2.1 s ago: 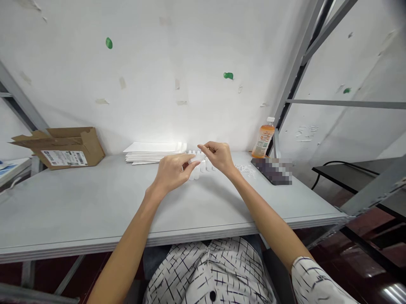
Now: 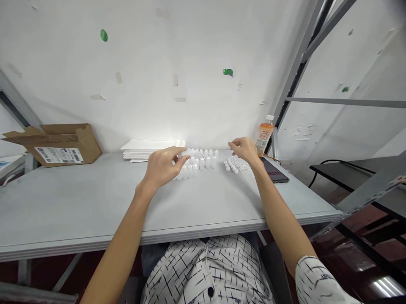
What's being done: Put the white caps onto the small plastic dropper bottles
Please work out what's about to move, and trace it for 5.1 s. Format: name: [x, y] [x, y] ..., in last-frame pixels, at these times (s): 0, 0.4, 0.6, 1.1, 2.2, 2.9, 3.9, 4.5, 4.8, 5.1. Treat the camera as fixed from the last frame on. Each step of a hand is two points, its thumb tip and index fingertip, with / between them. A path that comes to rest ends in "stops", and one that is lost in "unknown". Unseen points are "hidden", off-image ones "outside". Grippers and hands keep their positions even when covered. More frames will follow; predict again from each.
small plastic dropper bottle: [183, 155] [189, 153] [190, 151] [225, 153] [225, 154] hidden hidden hidden hidden hidden
small plastic dropper bottle: [214, 162] [214, 162] [214, 162] [214, 162] [214, 162] [215, 164] [188, 159] stops
left hand: [189, 155]/[187, 152] [192, 155]/[189, 150] [193, 154]/[189, 149] [185, 149]/[183, 152] [187, 152]/[185, 157] [188, 153]/[186, 158] [189, 159]/[191, 157] stops
right hand: [229, 144]/[228, 148] [197, 151]/[195, 151] [198, 147]/[199, 147] [229, 148]/[227, 148] [227, 149]/[224, 145] [219, 155]/[217, 157] [196, 157]/[193, 159] stops

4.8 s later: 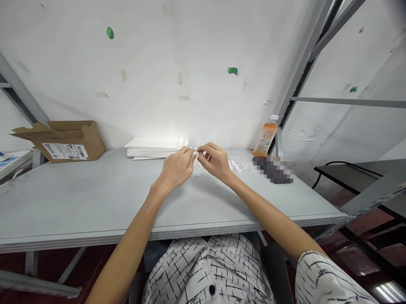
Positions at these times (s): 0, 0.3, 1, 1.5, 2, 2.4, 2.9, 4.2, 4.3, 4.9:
left hand: [194, 154]/[195, 157] [194, 155]/[195, 158] [192, 160]/[196, 154] [196, 161]/[196, 159] [196, 158]/[197, 157] [197, 153]/[199, 157] [197, 155]/[197, 150] [202, 156]/[201, 146] [199, 157]/[201, 146] [201, 154]/[197, 154]
right hand: [201, 152]/[196, 154] [201, 154]/[197, 155] [198, 153]/[200, 163] [193, 155]/[196, 163] [195, 152]/[201, 163] [197, 149]/[201, 160] [202, 143]/[211, 159] [203, 144]/[209, 158] [202, 143]/[208, 158] [202, 149]/[205, 155]

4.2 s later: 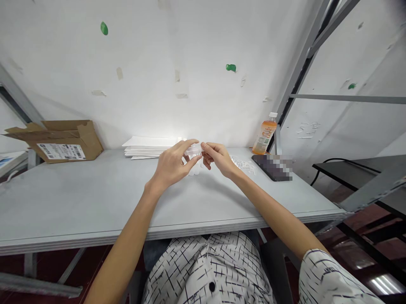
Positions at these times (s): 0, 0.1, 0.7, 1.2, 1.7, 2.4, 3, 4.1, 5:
small white cap: hidden hidden [201, 150] [204, 150] [202, 150] [216, 155] [228, 166] hidden hidden
left hand: [200, 155]/[199, 145] [197, 156]/[199, 145] [199, 153]/[196, 152] [201, 152]/[187, 165] [200, 152]/[185, 165] stops
right hand: [201, 142]/[207, 157] [201, 142]/[206, 157] [200, 148]/[204, 153] [203, 152]/[202, 151] [202, 150]/[202, 150] [218, 156]/[216, 156] [232, 170]/[231, 170] [236, 163]/[231, 164] [238, 162]/[234, 163]

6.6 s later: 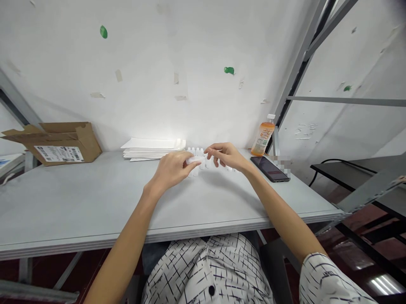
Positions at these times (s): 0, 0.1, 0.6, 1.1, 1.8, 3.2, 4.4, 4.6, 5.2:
small plastic dropper bottle: [195, 160] [195, 160] [195, 159] [197, 160] [199, 162] [191, 160] [192, 157] [193, 153] [209, 139]
left hand: [200, 161]/[191, 167] [201, 161]/[194, 165] [200, 162]/[197, 161] [202, 162]/[196, 164] [203, 164]/[196, 169] [194, 161]/[188, 167] [196, 157]/[186, 167] [197, 155]/[189, 164] [181, 144]/[178, 153]
right hand: [207, 151]/[205, 156] [202, 155]/[199, 160] [199, 159]/[198, 163] [204, 166]/[205, 168] [207, 166]/[210, 166] [239, 157]/[241, 161] [214, 148]/[213, 151] [199, 148]/[197, 148] [203, 132]/[204, 132]

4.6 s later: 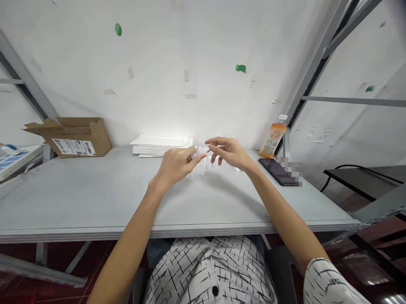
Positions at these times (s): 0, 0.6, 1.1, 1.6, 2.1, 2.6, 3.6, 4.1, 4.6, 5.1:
small plastic dropper bottle: [200, 151] [217, 138] [232, 146] [232, 152] [234, 152] [234, 152] [235, 153] [236, 154] [233, 154] [233, 154]
left hand: [205, 154]/[196, 162] [189, 142]/[186, 151] [189, 146]/[186, 156] [190, 147]/[186, 157] [191, 148]/[187, 158] [190, 149]/[187, 160] [193, 150]/[188, 163] [194, 151]/[186, 165] stops
right hand: [208, 147]/[205, 147] [211, 131]/[212, 131] [238, 142]/[234, 140] [237, 146]/[233, 144] [236, 143]/[234, 143] [238, 153]/[236, 151] [234, 156]/[234, 155] [241, 153]/[240, 152] [234, 156]/[232, 153] [234, 156]/[234, 152]

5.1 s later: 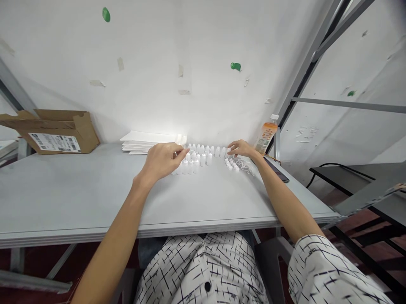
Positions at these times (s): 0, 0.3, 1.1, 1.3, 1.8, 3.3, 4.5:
small plastic dropper bottle: [209, 159] [209, 159] [209, 162] [201, 166] [191, 155] stops
left hand: [188, 148]/[178, 163] [188, 149]/[180, 162] [196, 154]/[191, 164] [202, 158]/[195, 163] [197, 155]/[192, 160] [195, 156]/[193, 160] [196, 157]/[196, 157]
right hand: [228, 154]/[228, 150] [222, 143]/[224, 141] [216, 154]/[214, 154] [209, 155]/[208, 154] [199, 150]/[201, 150] [200, 157]/[202, 159] [196, 153]/[198, 163]

